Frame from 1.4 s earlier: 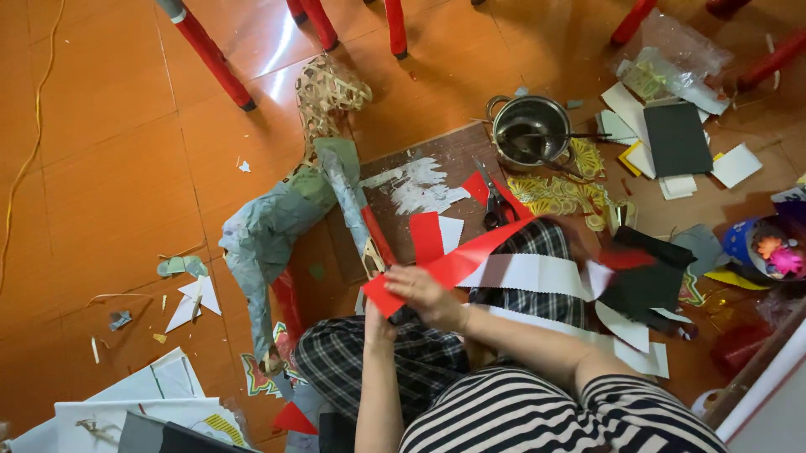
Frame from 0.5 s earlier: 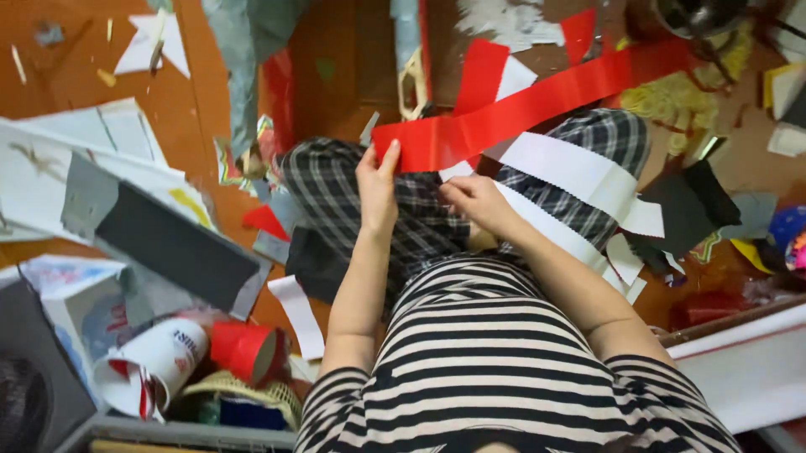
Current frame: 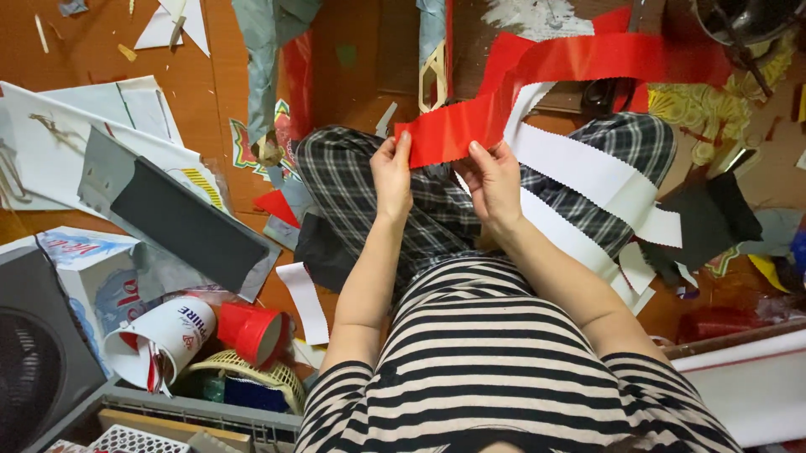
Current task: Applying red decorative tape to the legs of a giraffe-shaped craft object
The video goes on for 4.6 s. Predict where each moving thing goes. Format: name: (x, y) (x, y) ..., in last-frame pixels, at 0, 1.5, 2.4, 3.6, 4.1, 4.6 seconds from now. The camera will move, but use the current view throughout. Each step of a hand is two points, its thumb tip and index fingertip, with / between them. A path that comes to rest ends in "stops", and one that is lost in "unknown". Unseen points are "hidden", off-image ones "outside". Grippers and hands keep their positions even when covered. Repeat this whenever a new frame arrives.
giraffe-shaped bamboo and paper figure: (296, 19) (334, 8) outside outside outside outside
red tape strip with white backing: (535, 63) (538, 99) (454, 113) (498, 106) (315, 37) (485, 89)
left hand: (407, 131)/(413, 136) (463, 162)/(430, 122) (443, 132)/(413, 106) (462, 159)/(414, 109) (444, 46)/(426, 0) (453, 117)/(416, 87)
right hand: (473, 140)/(479, 140) (435, 121)/(434, 127) (463, 116)/(464, 115) (427, 114)/(427, 115) (418, 145)/(444, 96) (468, 101)/(469, 112)

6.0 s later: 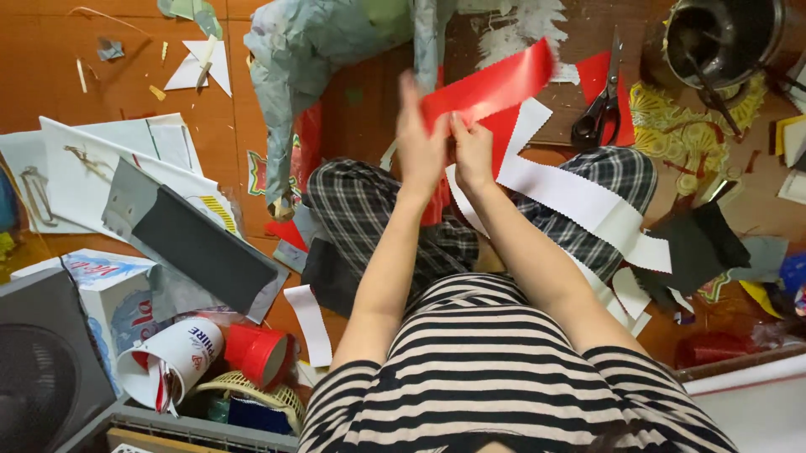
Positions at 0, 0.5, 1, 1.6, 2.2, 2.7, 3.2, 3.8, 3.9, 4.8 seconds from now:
giraffe-shaped bamboo and paper figure: (353, 31) (347, 37) (343, 34) (343, 36) (335, 25) (345, 24) (358, 37) (349, 18) (347, 14) (323, 11)
red tape strip with white backing: (485, 88) (429, 147) (411, 121) (451, 84) (417, 122) (440, 148) (452, 159) (445, 154) (442, 152) (400, 147)
left hand: (450, 121)/(429, 92) (452, 158)/(415, 119) (396, 90)/(356, 51) (437, 96)/(415, 83) (440, 116)/(399, 77) (414, 84)/(411, 72) (416, 102)/(413, 70) (412, 71)/(407, 46) (412, 70)/(407, 44) (346, 65)/(384, 41)
right hand: (455, 117)/(446, 131) (426, 103)/(424, 113) (415, 92)/(428, 76) (437, 96)/(446, 108) (406, 84)/(413, 84) (481, 66)/(480, 50) (696, 85)/(697, 87) (599, 135)/(597, 114) (550, 137)/(550, 110) (618, 123)/(620, 81)

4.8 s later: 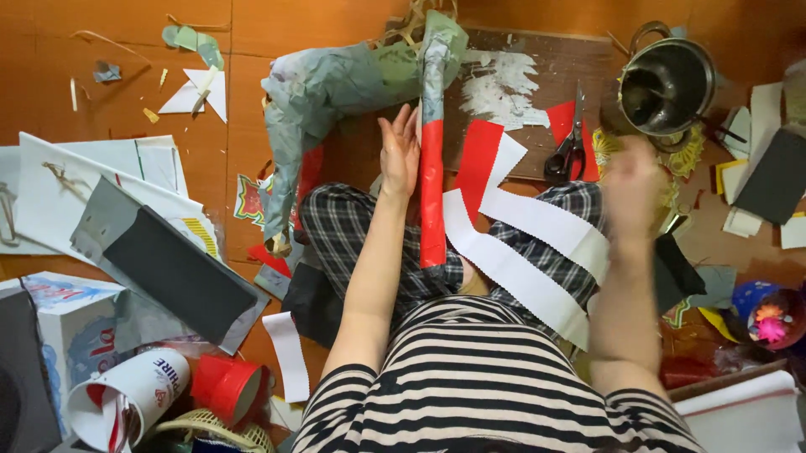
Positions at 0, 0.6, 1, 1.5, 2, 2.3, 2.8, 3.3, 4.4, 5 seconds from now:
giraffe-shaped bamboo and paper figure: (359, 78) (398, 64) (393, 62) (393, 49) (443, 57) (432, 12) (433, 102) (470, 77) stops
red tape strip with white backing: (432, 189) (449, 175) (443, 178) (442, 160) (475, 166) (518, 85) (594, 129) stops
square black paper sheet: (674, 271) (674, 271) (674, 271) (674, 271) (674, 271) (674, 271) (674, 271) (624, 299) (637, 288) (670, 301)
large black paper sheet: (700, 274) (700, 274) (700, 274) (700, 274) (700, 274) (700, 274) (700, 274) (640, 286) (658, 291) (718, 326)
left hand: (379, 120)/(410, 104) (414, 102)/(442, 90) (461, 111)/(463, 96) (453, 95)/(456, 80) (284, 179)/(297, 175) (315, 137)/(323, 135) (421, 191)/(428, 180) (394, 226)/(409, 220) (416, 226)/(414, 220) (431, 227)/(436, 225)
right hand: (616, 177)/(615, 143) (450, 120)/(459, 126) (439, 108)/(442, 105) (462, 109)/(444, 111) (452, 221)/(438, 198) (534, 126)/(508, 120) (628, 174)/(625, 164) (661, 284)/(661, 285) (641, 273)/(633, 281) (725, 320)/(714, 322)

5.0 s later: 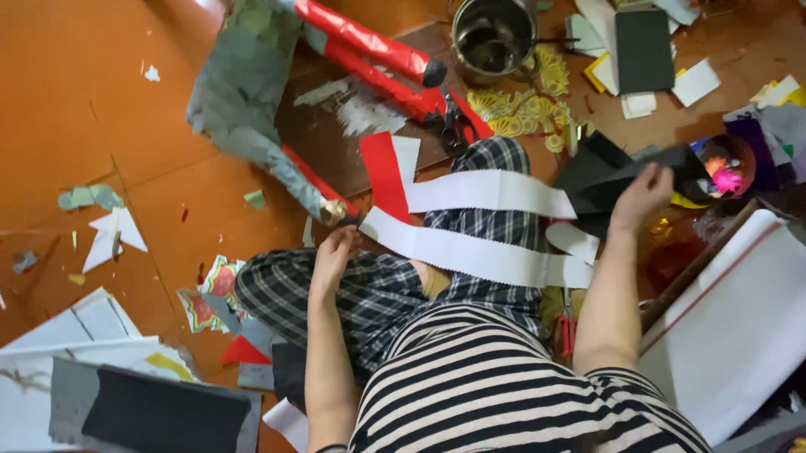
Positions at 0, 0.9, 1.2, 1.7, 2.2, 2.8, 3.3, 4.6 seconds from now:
giraffe-shaped bamboo and paper figure: (246, 76) (246, 76) (246, 76) (246, 76) (246, 76) (246, 76) (246, 76) (221, 153)
square black paper sheet: (598, 176) (564, 149) (476, 157) (417, 196) (373, 190) (373, 189) (341, 223) (308, 210)
large black paper sheet: (655, 174) (610, 187) stops
left hand: (348, 232)/(356, 229) (397, 227)/(405, 215) (448, 204)/(432, 180) (387, 227)/(383, 213) (360, 234)/(372, 225) (369, 236)/(391, 241) (326, 237)/(344, 223) (310, 197)/(303, 183)
right hand: (655, 164)/(648, 172) (532, 167)/(532, 167) (452, 215)/(446, 204) (450, 175)/(470, 146) (405, 219)/(387, 211) (412, 174)/(416, 168) (387, 196)/(376, 168) (305, 195)/(318, 190)

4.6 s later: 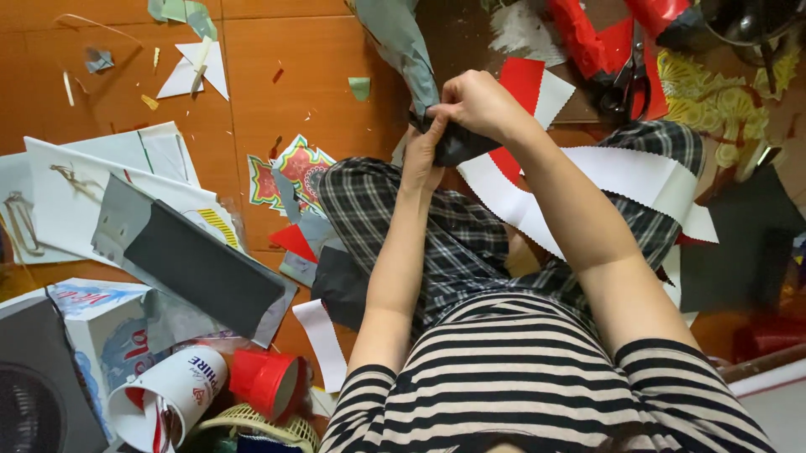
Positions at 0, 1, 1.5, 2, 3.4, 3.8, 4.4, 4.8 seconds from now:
giraffe-shaped bamboo and paper figure: (393, 28) (387, 18) (407, 13) outside outside outside outside outside
red tape strip with white backing: (623, 174) (623, 174) (623, 174) (623, 174) (699, 40) outside (595, 133) (595, 132)
square black paper sheet: (456, 141) (450, 133) (447, 139) (442, 141) (423, 132) (447, 123) (451, 129) (456, 131)
left hand: (441, 117)/(434, 95) (452, 113)/(443, 104) (451, 113)/(450, 108) (440, 104)/(433, 108) (424, 96)/(435, 105) (449, 90)/(454, 90) (403, 97)/(413, 85) (419, 110)/(427, 117)
right hand: (437, 112)/(451, 112) (459, 129)/(463, 113) (460, 126)/(450, 112) (457, 100)/(459, 75) outside outside (451, 111)/(424, 95) (474, 122)/(455, 103)

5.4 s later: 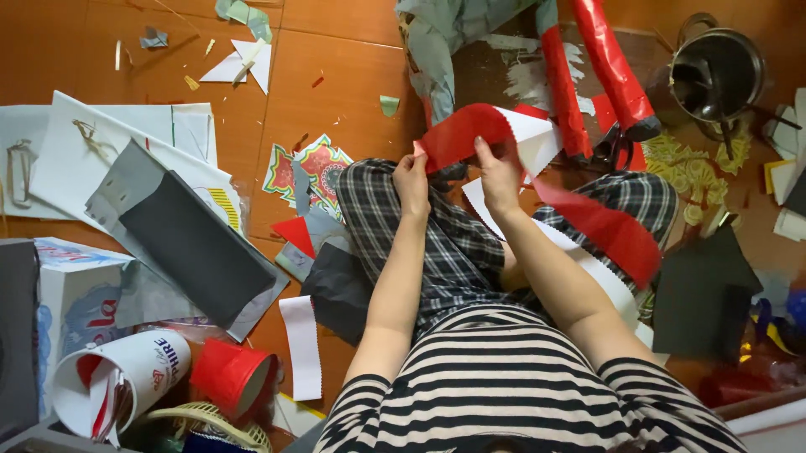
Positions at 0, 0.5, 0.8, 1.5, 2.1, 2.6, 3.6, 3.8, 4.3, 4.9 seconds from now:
giraffe-shaped bamboo and paper figure: (453, 15) (457, 19) outside outside outside (487, 3) (461, 40) (457, 39) (465, 32) (461, 31)
red tape strip with white backing: (542, 170) (532, 162) (563, 189) (579, 188) (406, 56) (485, 133) (463, 131) (447, 155) (365, 86) (481, 131)
square black paper sheet: (450, 172) (450, 172) (461, 172) (462, 173) (447, 188) (437, 198) hidden hidden hidden (432, 218)
left hand: (424, 154)/(428, 160) (438, 153)/(434, 136) (470, 149)/(447, 132) (463, 133)/(453, 122) (467, 78)/(455, 58) (445, 153)/(440, 143) (464, 188)/(437, 162) (468, 174)/(430, 148) (431, 95)/(402, 75) (452, 152)/(422, 135)
right hand: (471, 138)/(485, 131) (477, 143)/(490, 140) (487, 151)/(485, 171) (428, 127)/(430, 137) (433, 162)/(442, 140) (464, 127)/(462, 134) (421, 155)/(447, 163) (421, 141)/(430, 159) (416, 166)/(436, 123) (526, 123)/(521, 122)

